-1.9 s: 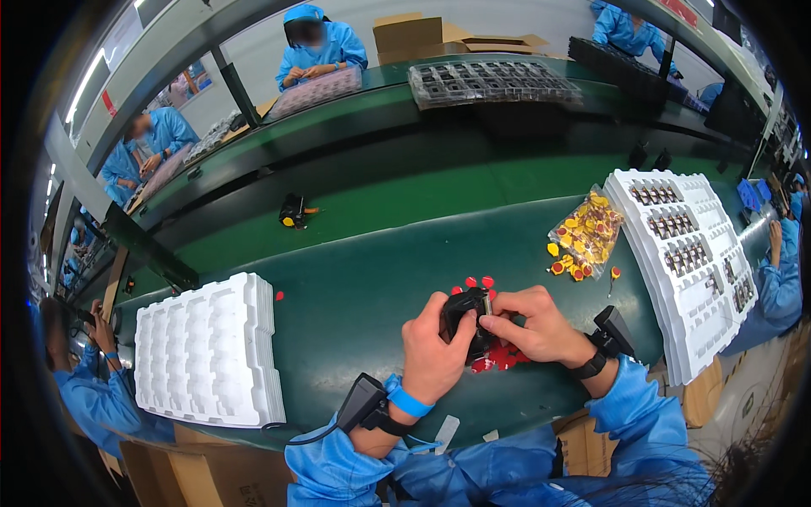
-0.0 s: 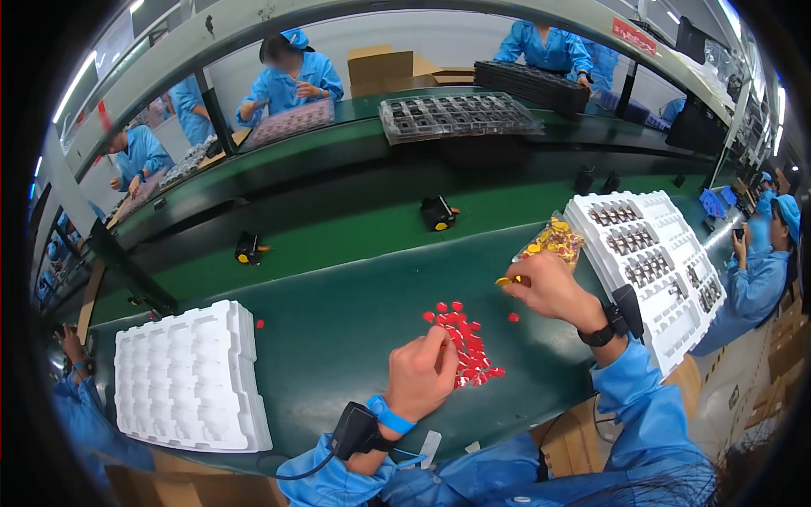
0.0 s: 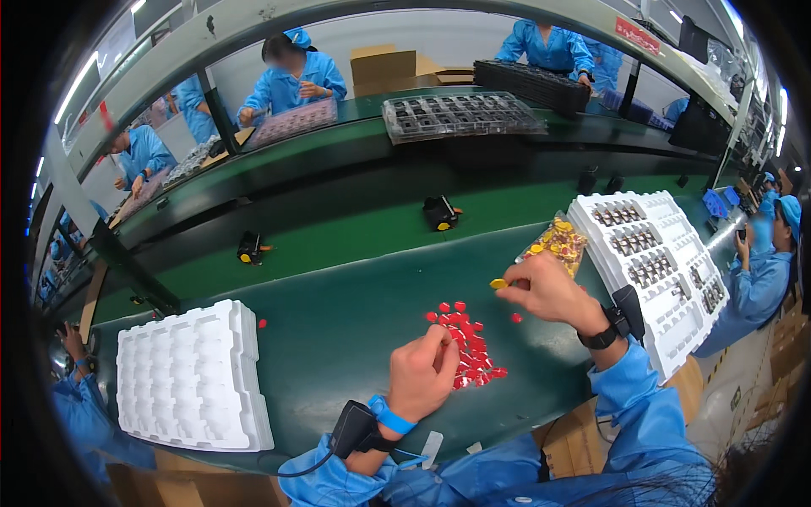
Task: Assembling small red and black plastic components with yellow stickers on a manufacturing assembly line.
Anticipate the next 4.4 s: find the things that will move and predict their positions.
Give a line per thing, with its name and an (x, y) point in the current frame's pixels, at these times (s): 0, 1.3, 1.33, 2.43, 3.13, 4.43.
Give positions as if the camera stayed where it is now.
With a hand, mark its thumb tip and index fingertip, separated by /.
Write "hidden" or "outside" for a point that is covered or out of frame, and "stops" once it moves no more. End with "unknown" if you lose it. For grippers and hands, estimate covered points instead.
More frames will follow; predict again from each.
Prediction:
yellow hexagonal wired sticker: (499, 284) (496, 260) (497, 259) (458, 303) (466, 289) (464, 292)
left hand: (455, 345)/(449, 345) (448, 354)/(443, 355) (451, 357)/(445, 357) (414, 303)/(412, 322) (430, 309)/(423, 325) (444, 318)/(436, 328)
right hand: (505, 295)/(517, 293) (503, 262)/(507, 279) (504, 260)/(509, 278) (465, 303)/(466, 310) (476, 294)/(476, 299) (475, 292)/(475, 299)

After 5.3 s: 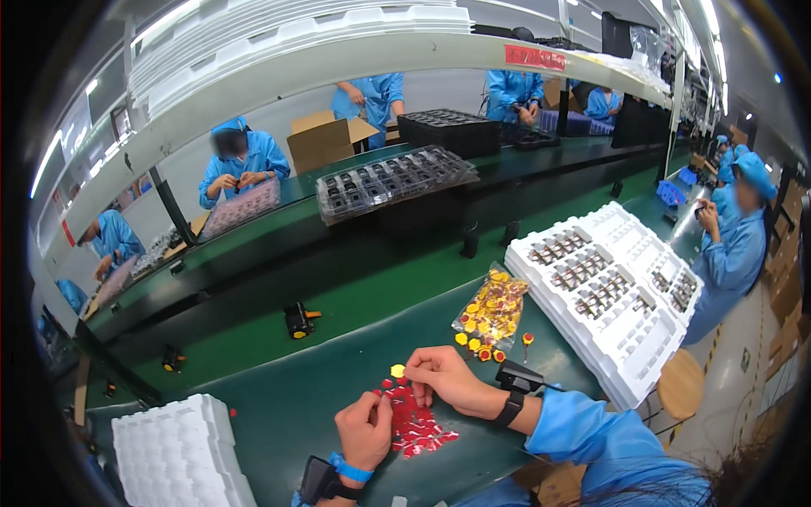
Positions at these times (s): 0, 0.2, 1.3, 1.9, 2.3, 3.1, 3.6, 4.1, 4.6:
black plastic housing: (470, 241) (470, 241) (470, 241) (470, 241) (470, 241) (470, 241) (470, 241) (409, 256) (366, 364)
yellow hexagonal wired sticker: (398, 370) (397, 372) (398, 371) (404, 369) (404, 365) (398, 364) (405, 367) (412, 336) (397, 366)
right hand: (405, 372)/(408, 381) (405, 374)/(408, 382) (407, 373)/(408, 380) (415, 371)/(416, 375) (414, 365)/(416, 373) (409, 364)/(411, 373) (413, 368)/(415, 376) (418, 339)/(420, 348) (408, 367)/(406, 377)

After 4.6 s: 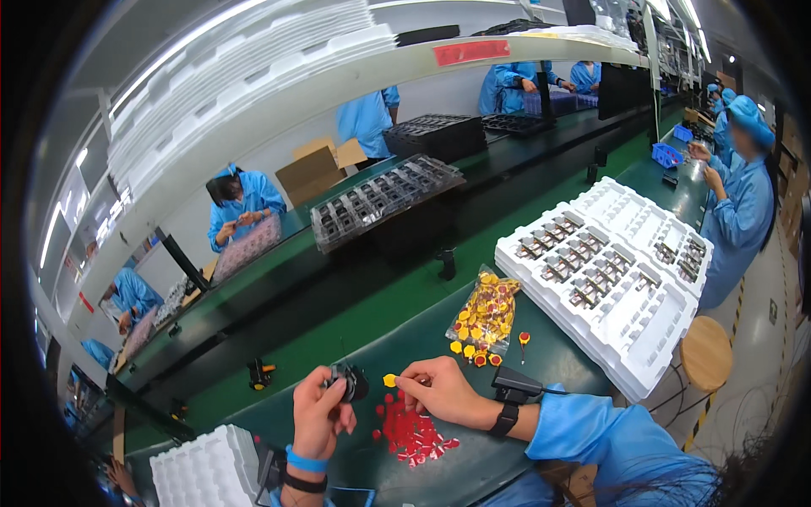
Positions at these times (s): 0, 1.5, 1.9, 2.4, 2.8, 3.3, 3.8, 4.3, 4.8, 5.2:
black plastic housing: (347, 383) (387, 427) (388, 418) (387, 416) (392, 417) (393, 424) (384, 418) (356, 430) (375, 434) (376, 430)
yellow hexagonal wired sticker: (390, 380) (395, 435) (393, 432) (393, 427) (396, 431) (392, 422) (395, 426) hidden hidden hidden
left hand: (345, 383)/(348, 390) (395, 440)/(395, 429) (383, 429)/(392, 424) (382, 421)/(392, 419) (384, 424)/(396, 421) (379, 419)/(392, 418) (349, 416)/(370, 422) (350, 425)/(358, 422) (371, 427)/(376, 423) (376, 426)/(379, 420)
right hand: (401, 380)/(402, 390) (400, 430)/(381, 402) (399, 428)/(385, 394) (399, 430)/(390, 396) (398, 425)/(390, 397) (393, 415)/(393, 409) (400, 430)/(387, 393) (497, 416)/(486, 404) (654, 280)/(655, 275) (660, 268)/(665, 267)

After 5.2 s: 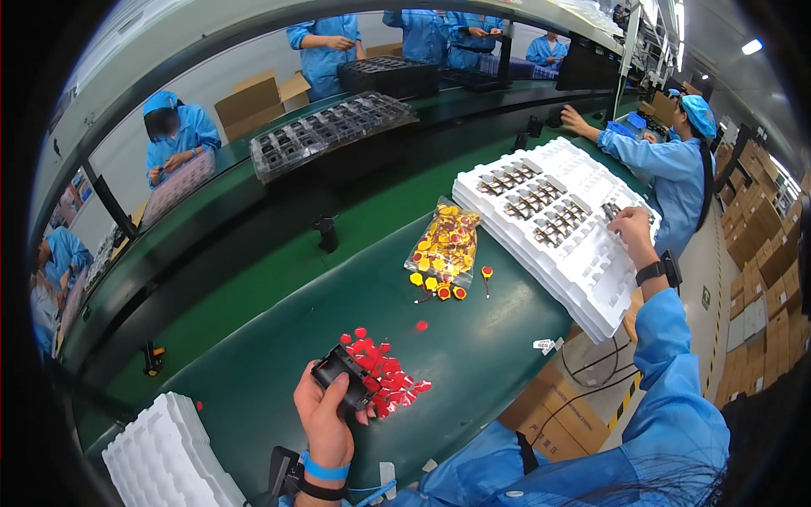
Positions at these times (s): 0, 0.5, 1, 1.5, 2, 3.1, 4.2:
black plastic housing: (343, 379) (333, 387) (309, 389) (325, 389) (331, 397) (330, 398) (277, 261)
small metal mechanism with ribbon cable: (612, 212) (420, 360) (355, 353) (368, 361) (370, 366) (370, 364) hidden
left hand: (341, 375)/(342, 367) (354, 368)/(347, 372) (345, 368)/(335, 377) (354, 375)/(341, 376) (359, 380)/(348, 379) (366, 383)/(353, 377) (346, 381)/(343, 387)
right hand: (611, 226)/(616, 225) (421, 369)/(434, 372) (360, 366)/(383, 365) (369, 377)/(390, 374) (372, 385)/(390, 379) (378, 379)/(388, 376) (423, 283)/(431, 279)

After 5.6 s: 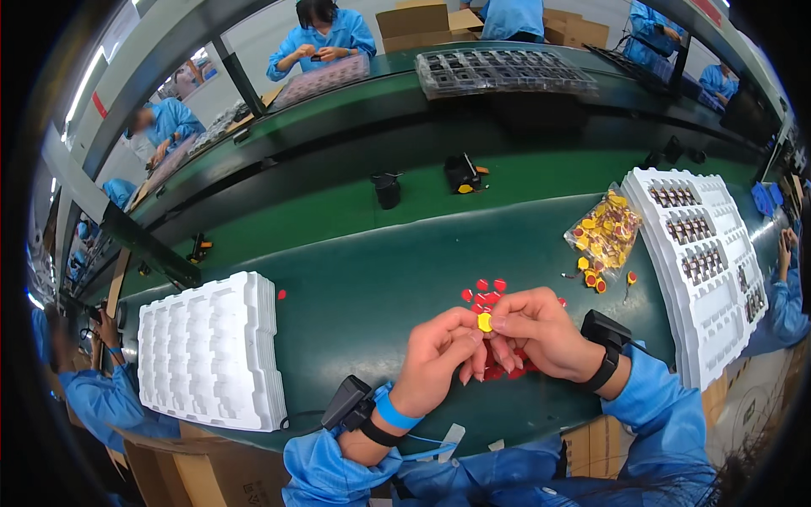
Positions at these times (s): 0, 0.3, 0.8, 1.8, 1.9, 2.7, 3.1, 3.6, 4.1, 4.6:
black plastic housing: (387, 190) (387, 190) (387, 190) (372, 198) (376, 197) (476, 314) (474, 319) (537, 318) (540, 376) (511, 339)
yellow hexagonal wired sticker: (485, 322) (496, 308) (522, 270) (505, 269) (503, 269) (491, 330) (491, 335) (498, 351) hidden hidden
small metal mechanism with ribbon cable: hidden hidden hidden hidden hidden hidden hidden hidden (721, 279) (684, 264)
left hand: (475, 330)/(488, 332) (460, 330)/(462, 333) (454, 310)/(445, 307) (370, 194)/(360, 206) (374, 196)/(364, 209) (489, 346)/(490, 319) (490, 345)/(487, 328) (490, 339)/(495, 331) (479, 328)/(491, 323) (475, 323)/(477, 310)
right hand: (497, 321)/(495, 336) (514, 302)/(511, 315) (536, 269)/(536, 285) (514, 270)/(513, 284) (513, 271)/(511, 284) (505, 330)/(506, 327) (502, 338)/(503, 328) (499, 349)/(500, 291) (511, 393)/(537, 322) (682, 272)/(689, 270)

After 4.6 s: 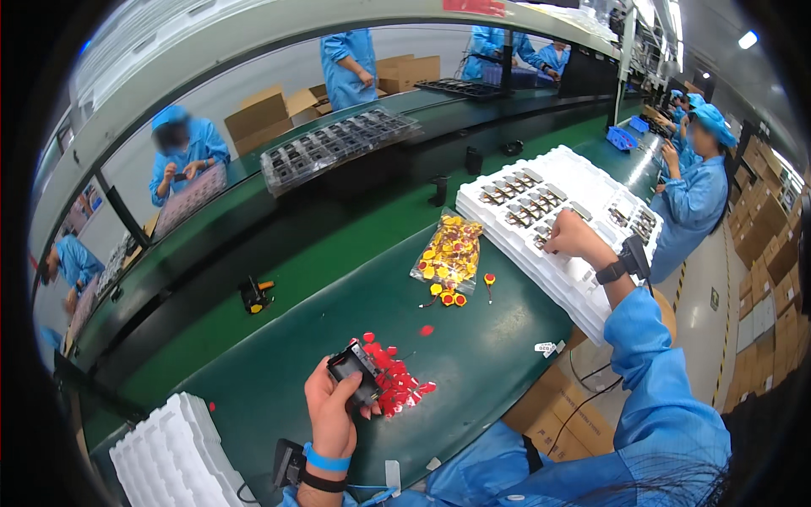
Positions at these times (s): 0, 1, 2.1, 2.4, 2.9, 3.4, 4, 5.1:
small metal mechanism with ribbon cable: (544, 241) (326, 362) (330, 361) (326, 361) (326, 358) (324, 357) (325, 363) hidden
left hand: (356, 374)/(356, 364) (350, 361)/(340, 370) (347, 361)/(339, 371) (349, 363)/(338, 370) (350, 364)/(336, 371) (345, 363)/(334, 371) (356, 369)/(342, 373) (377, 383)/(339, 355)
right hand: (549, 248)/(556, 242) (368, 357)/(383, 356) (371, 358)/(382, 356) (368, 365)/(379, 360) (367, 362)/(380, 358) (364, 362)/(375, 362) (367, 371)/(380, 367) (372, 365)/(371, 383)

